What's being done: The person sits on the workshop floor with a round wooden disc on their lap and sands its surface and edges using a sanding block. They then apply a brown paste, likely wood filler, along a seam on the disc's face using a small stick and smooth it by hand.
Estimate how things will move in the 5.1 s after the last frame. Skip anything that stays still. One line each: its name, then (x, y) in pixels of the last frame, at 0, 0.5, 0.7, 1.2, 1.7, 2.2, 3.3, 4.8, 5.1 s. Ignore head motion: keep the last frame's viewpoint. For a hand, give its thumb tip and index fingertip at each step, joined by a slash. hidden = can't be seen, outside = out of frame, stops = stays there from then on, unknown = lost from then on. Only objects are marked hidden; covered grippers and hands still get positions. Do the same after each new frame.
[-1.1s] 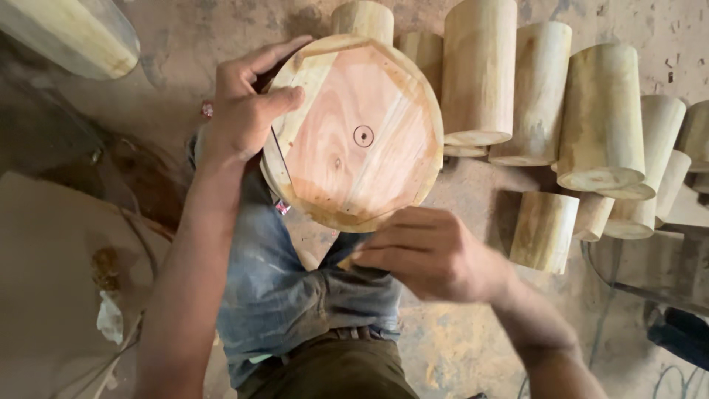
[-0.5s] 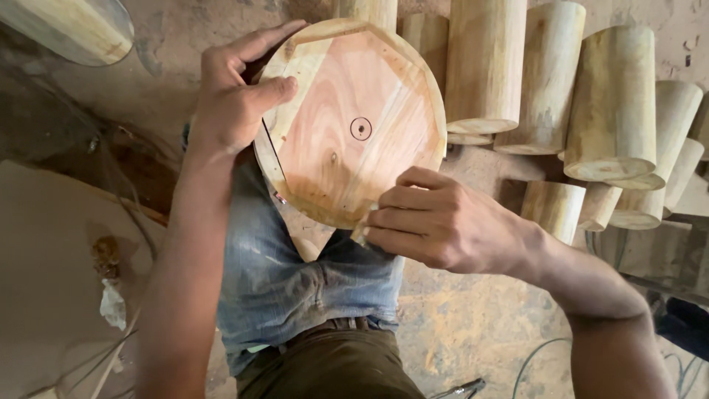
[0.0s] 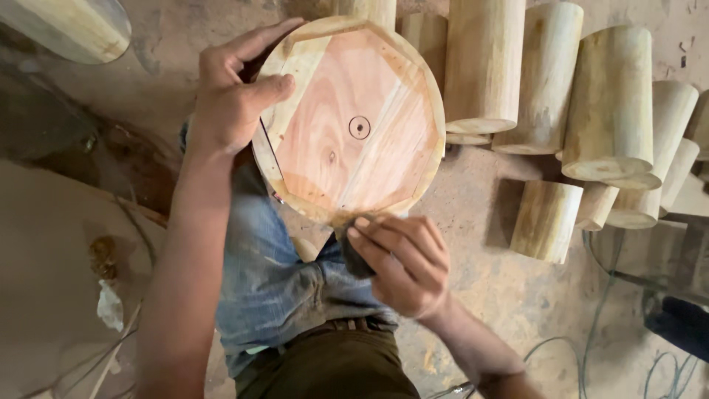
large wooden cylinder with round disc face: (348, 122) (349, 123) (347, 122) (344, 107) stops
small dark putty scraper: (354, 250) (394, 225) (333, 237) (359, 247) (393, 217) hidden (357, 240) (410, 181) (407, 179)
lump of brown wood filler on white plastic: (104, 266) (104, 266) (104, 266) (104, 266) (104, 266) (98, 251) (82, 238) (313, 116) (319, 124)
left hand: (294, 80)/(299, 24) (290, 79)/(295, 23) (287, 81)/(293, 25) (213, 101)/(228, 94) (133, 285)/(114, 289) (97, 236)/(57, 260) (119, 257)/(69, 260) (312, 135)/(318, 87) (334, 161)/(332, 101)
right hand: (355, 236)/(355, 228) (383, 218)/(385, 228) (326, 239)/(328, 242) (383, 247)/(366, 239) (384, 200)/(376, 185) (367, 182)/(363, 170) (361, 245)/(357, 232) (402, 193)/(414, 169) (405, 184)/(417, 165)

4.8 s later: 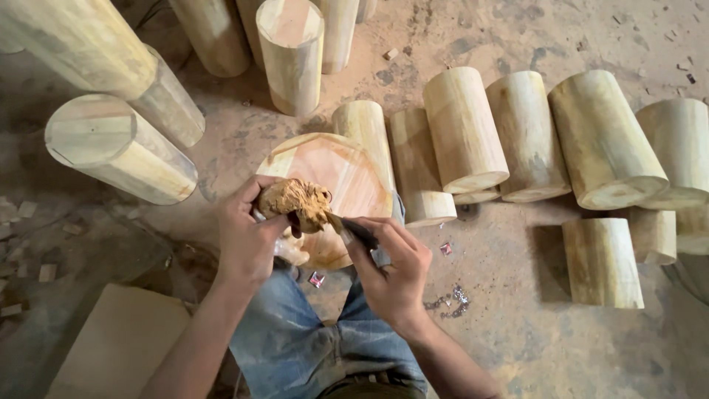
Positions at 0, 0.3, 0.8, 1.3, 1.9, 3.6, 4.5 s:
large wooden cylinder with round disc face: (332, 188) (332, 188) (332, 188) (332, 188) (332, 188) (332, 188) (338, 203)
small dark putty scraper: (352, 229) (350, 229) (359, 225) (365, 225) (376, 225) hidden (320, 265)
lump of brown wood filler on white plastic: (295, 204) (296, 208) (307, 209) (318, 213) (345, 204) (167, 374) (152, 342)
left hand: (295, 215)/(292, 186) (309, 228)/(300, 192) (312, 220)/(306, 202) (326, 218)/(317, 217) (342, 194)/(338, 195) (147, 378)/(147, 368) (260, 220)/(267, 196)
right hand: (351, 238)/(351, 221) (351, 232)/(352, 218) (360, 229)/(362, 217) (359, 229)/(360, 219) (370, 232)/(370, 221) unknown

